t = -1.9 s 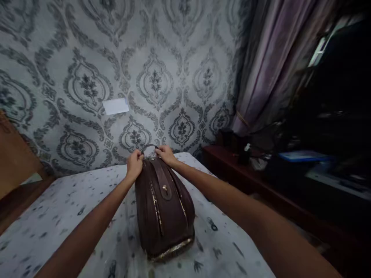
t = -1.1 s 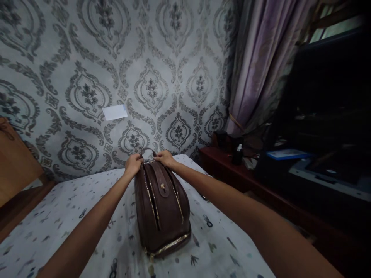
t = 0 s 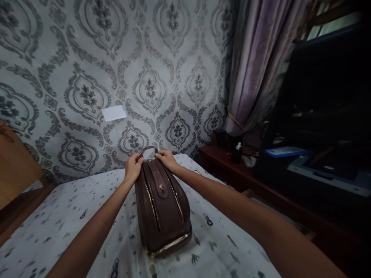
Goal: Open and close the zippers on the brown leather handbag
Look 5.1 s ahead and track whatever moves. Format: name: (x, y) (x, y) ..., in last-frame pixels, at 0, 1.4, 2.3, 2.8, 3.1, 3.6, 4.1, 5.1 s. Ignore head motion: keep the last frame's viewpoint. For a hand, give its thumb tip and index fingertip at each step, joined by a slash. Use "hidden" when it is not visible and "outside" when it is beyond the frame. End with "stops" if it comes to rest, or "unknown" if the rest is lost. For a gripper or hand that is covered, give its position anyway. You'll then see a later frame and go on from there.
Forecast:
left hand: (143, 157)/(142, 161) (143, 158)/(140, 162) (143, 159)/(141, 163) (150, 158)/(149, 150) (159, 157)/(157, 154) (160, 155)/(156, 157) (162, 159)/(157, 161) (142, 163)/(139, 166)
right hand: (155, 154)/(158, 159) (161, 172)/(158, 163) (144, 203)/(149, 181) (142, 203)/(150, 179) (140, 210)/(150, 179) (139, 209)/(150, 180) (140, 208)/(150, 179) (141, 216)/(151, 185)

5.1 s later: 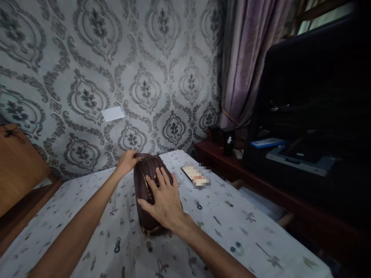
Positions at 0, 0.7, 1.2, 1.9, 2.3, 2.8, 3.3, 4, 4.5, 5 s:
left hand: (140, 158)/(137, 161) (157, 155)/(157, 155) (156, 154)/(153, 160) (154, 150)/(152, 156) (143, 158)/(141, 160) (141, 159)/(140, 163) (143, 163)/(143, 166) (142, 162)/(140, 169) (143, 164)/(144, 168) (144, 163)/(144, 167)
right hand: (138, 200)/(147, 176) (141, 202)/(153, 175) (140, 202)/(153, 176) (142, 201)/(151, 177) (145, 201)/(147, 183) (143, 206)/(146, 183) (143, 206)/(146, 183) (162, 168)/(158, 160) (157, 158)/(155, 159) (157, 159)/(157, 159)

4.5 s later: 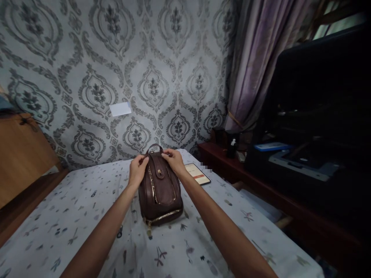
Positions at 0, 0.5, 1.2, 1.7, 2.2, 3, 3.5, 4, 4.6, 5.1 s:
left hand: (148, 158)/(148, 162) (149, 157)/(148, 161) (149, 158)/(148, 155) (166, 173)/(169, 167) (167, 180)/(167, 168) (172, 197)/(168, 178) (173, 198)/(170, 179) (146, 165)/(146, 158) (147, 159)/(145, 163) (149, 162)/(145, 167)
right hand: (161, 154)/(160, 154) (162, 154)/(161, 154) (162, 154)/(162, 154) (162, 154)/(163, 154) (162, 154)/(162, 154) (162, 154)/(162, 154) (162, 155)/(163, 155) (162, 156)/(163, 156) (157, 163)/(159, 157) (157, 164)/(158, 157)

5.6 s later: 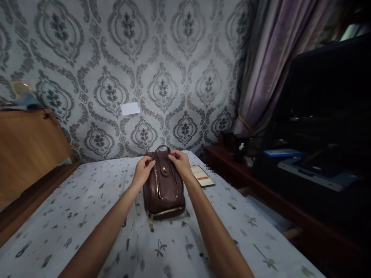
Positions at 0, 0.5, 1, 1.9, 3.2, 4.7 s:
left hand: (155, 162)/(154, 164) (154, 162)/(154, 163) (161, 166)/(158, 162) (163, 167)/(162, 171) (167, 191)/(167, 172) (154, 161)/(152, 163)
right hand: (169, 156)/(168, 155) (168, 154)/(169, 158) (167, 155)/(169, 159) (168, 155)/(167, 158) (171, 192)/(180, 169) (156, 195)/(156, 179)

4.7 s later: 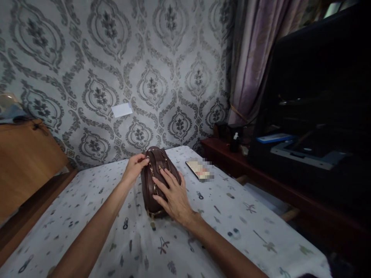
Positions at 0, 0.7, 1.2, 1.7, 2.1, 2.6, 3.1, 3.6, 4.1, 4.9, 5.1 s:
left hand: (149, 160)/(148, 163) (150, 171)/(151, 162) (153, 172)/(155, 165) (148, 162)/(150, 162) (149, 164)/(151, 165) (154, 161)/(156, 152) (165, 156)/(163, 157) (164, 155)/(162, 158) (164, 156)/(163, 158) (166, 158)/(164, 161) (167, 158)/(164, 162)
right hand: (154, 194)/(152, 179) (155, 194)/(154, 178) (157, 195)/(153, 183) (157, 194)/(152, 183) (157, 194)/(152, 183) (167, 185)/(164, 173) (176, 182)/(167, 172) (172, 182)/(169, 177) (172, 183)/(171, 179) (175, 183)/(169, 169) (178, 183)/(170, 169)

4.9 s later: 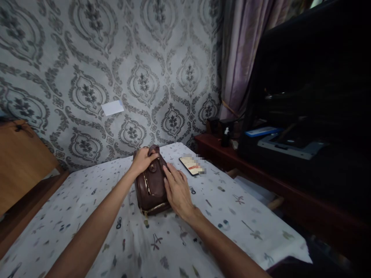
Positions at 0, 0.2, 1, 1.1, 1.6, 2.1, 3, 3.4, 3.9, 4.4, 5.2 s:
left hand: (158, 155)/(156, 158) (159, 155)/(156, 159) (158, 155)/(155, 159) (158, 155)/(155, 159) (158, 155)/(155, 159) (158, 157)/(154, 161) (159, 158)/(154, 163) (159, 158)/(154, 162) (158, 158)/(156, 161) (158, 158)/(155, 162) (149, 156)/(150, 154)
right hand: (167, 179)/(161, 166) (170, 179)/(161, 166) (166, 184)/(162, 171) (166, 182)/(161, 170) (167, 178)/(161, 166) (165, 176)/(162, 165) (166, 176)/(160, 166) (164, 186)/(168, 194) (161, 187)/(165, 195) (156, 193)/(159, 199) (154, 191)/(159, 196)

